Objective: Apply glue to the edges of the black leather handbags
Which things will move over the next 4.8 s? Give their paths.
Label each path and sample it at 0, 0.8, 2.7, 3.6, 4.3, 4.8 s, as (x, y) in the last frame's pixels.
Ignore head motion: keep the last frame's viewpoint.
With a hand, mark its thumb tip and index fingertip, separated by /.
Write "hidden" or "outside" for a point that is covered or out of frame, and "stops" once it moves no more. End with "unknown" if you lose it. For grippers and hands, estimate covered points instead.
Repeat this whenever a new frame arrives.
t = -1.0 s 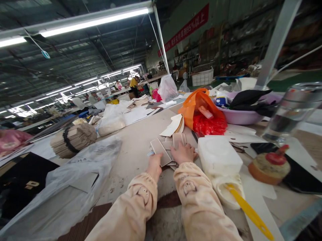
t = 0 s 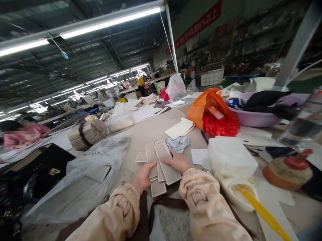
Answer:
small bunch of beige-backed leather strips: (161, 166) (160, 177) (169, 167) hidden hidden hidden
large stack of brown leather strips: (96, 218) (96, 218) (96, 218) outside outside outside
right hand: (160, 160)/(165, 156) (175, 191)/(171, 171) (169, 177)/(179, 156) (131, 224)/(151, 196) (126, 227)/(147, 196) (97, 237)/(118, 202)

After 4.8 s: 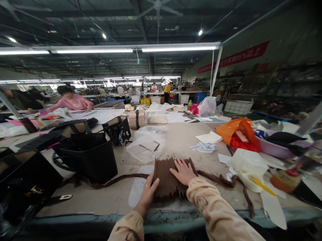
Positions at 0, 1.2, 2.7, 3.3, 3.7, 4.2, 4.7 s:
large stack of brown leather strips: (171, 178) (175, 175) (176, 177) (179, 175) stops
right hand: (171, 167)/(175, 160) (173, 199)/(170, 182) (191, 173)/(193, 170) (197, 177)/(192, 168) stops

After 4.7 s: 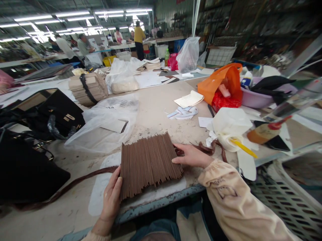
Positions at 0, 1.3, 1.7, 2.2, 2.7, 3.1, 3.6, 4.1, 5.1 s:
large stack of brown leather strips: (149, 165) (150, 164) (150, 164) (142, 165) stops
left hand: (120, 178)/(120, 167) (120, 178)/(119, 168) (121, 174)/(118, 163) (167, 182)/(168, 168) (164, 185)/(167, 171) (164, 185)/(168, 174) (163, 186)/(168, 174) (161, 186)/(166, 173) (160, 185)/(164, 177)
right hand: (173, 161)/(168, 148) (175, 161)/(167, 146) (174, 161)/(167, 147) (177, 159)/(170, 140) (168, 163)/(171, 149) (164, 166)/(168, 149) (165, 166)/(169, 149) (174, 160)/(166, 152) (163, 165)/(167, 157)

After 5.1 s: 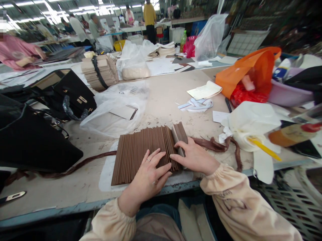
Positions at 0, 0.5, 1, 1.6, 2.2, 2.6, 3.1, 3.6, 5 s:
left hand: (168, 173)/(172, 167) (168, 176)/(174, 165) (156, 175)/(163, 168) (156, 181)/(163, 175) (157, 182)/(165, 175) (159, 183)/(167, 175) (157, 184)/(164, 175) (151, 185)/(159, 176) (156, 181)/(163, 170)
right hand: (172, 155)/(176, 148) (174, 155)/(174, 141) (178, 154)/(171, 151) (173, 155)/(172, 151) (168, 159)/(171, 151) (166, 161)/(172, 151) (173, 160)/(171, 143) (173, 159)/(165, 152) (161, 160)/(167, 151)

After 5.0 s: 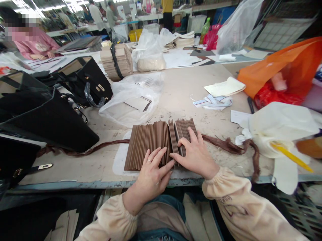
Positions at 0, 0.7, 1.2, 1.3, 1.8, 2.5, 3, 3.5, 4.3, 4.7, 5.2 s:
left hand: (167, 172)/(175, 163) (153, 175)/(163, 168) (154, 173)/(161, 167) (154, 173)/(161, 166) (156, 172)/(166, 165) (148, 174)/(156, 167) (146, 177)/(156, 169) (149, 176)/(157, 168) (156, 176)/(165, 163) (135, 185)/(146, 175) (138, 183)/(147, 172)
right hand: (173, 153)/(180, 146) (177, 152)/(178, 139) (177, 152)/(178, 139) (177, 153)/(178, 139) (175, 151)/(177, 139) (171, 155)/(177, 139) (172, 155)/(177, 138) (171, 155)/(177, 139) (165, 153)/(174, 131) stops

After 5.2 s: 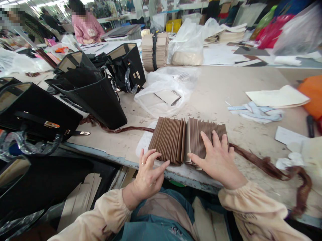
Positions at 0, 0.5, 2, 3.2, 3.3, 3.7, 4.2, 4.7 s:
left hand: (159, 171)/(170, 164) (161, 171)/(172, 162) (150, 170)/(160, 162) (157, 170)/(162, 161) (157, 170)/(162, 161) (159, 171)/(165, 161) (172, 180)/(175, 160) (181, 184)/(188, 167)
right hand: (191, 152)/(203, 133) (191, 152)/(203, 133) (186, 153)/(197, 134) (186, 153)/(196, 135) (186, 153)/(197, 135) (186, 153)/(196, 135) (187, 153)/(196, 135) (184, 151)/(197, 132)

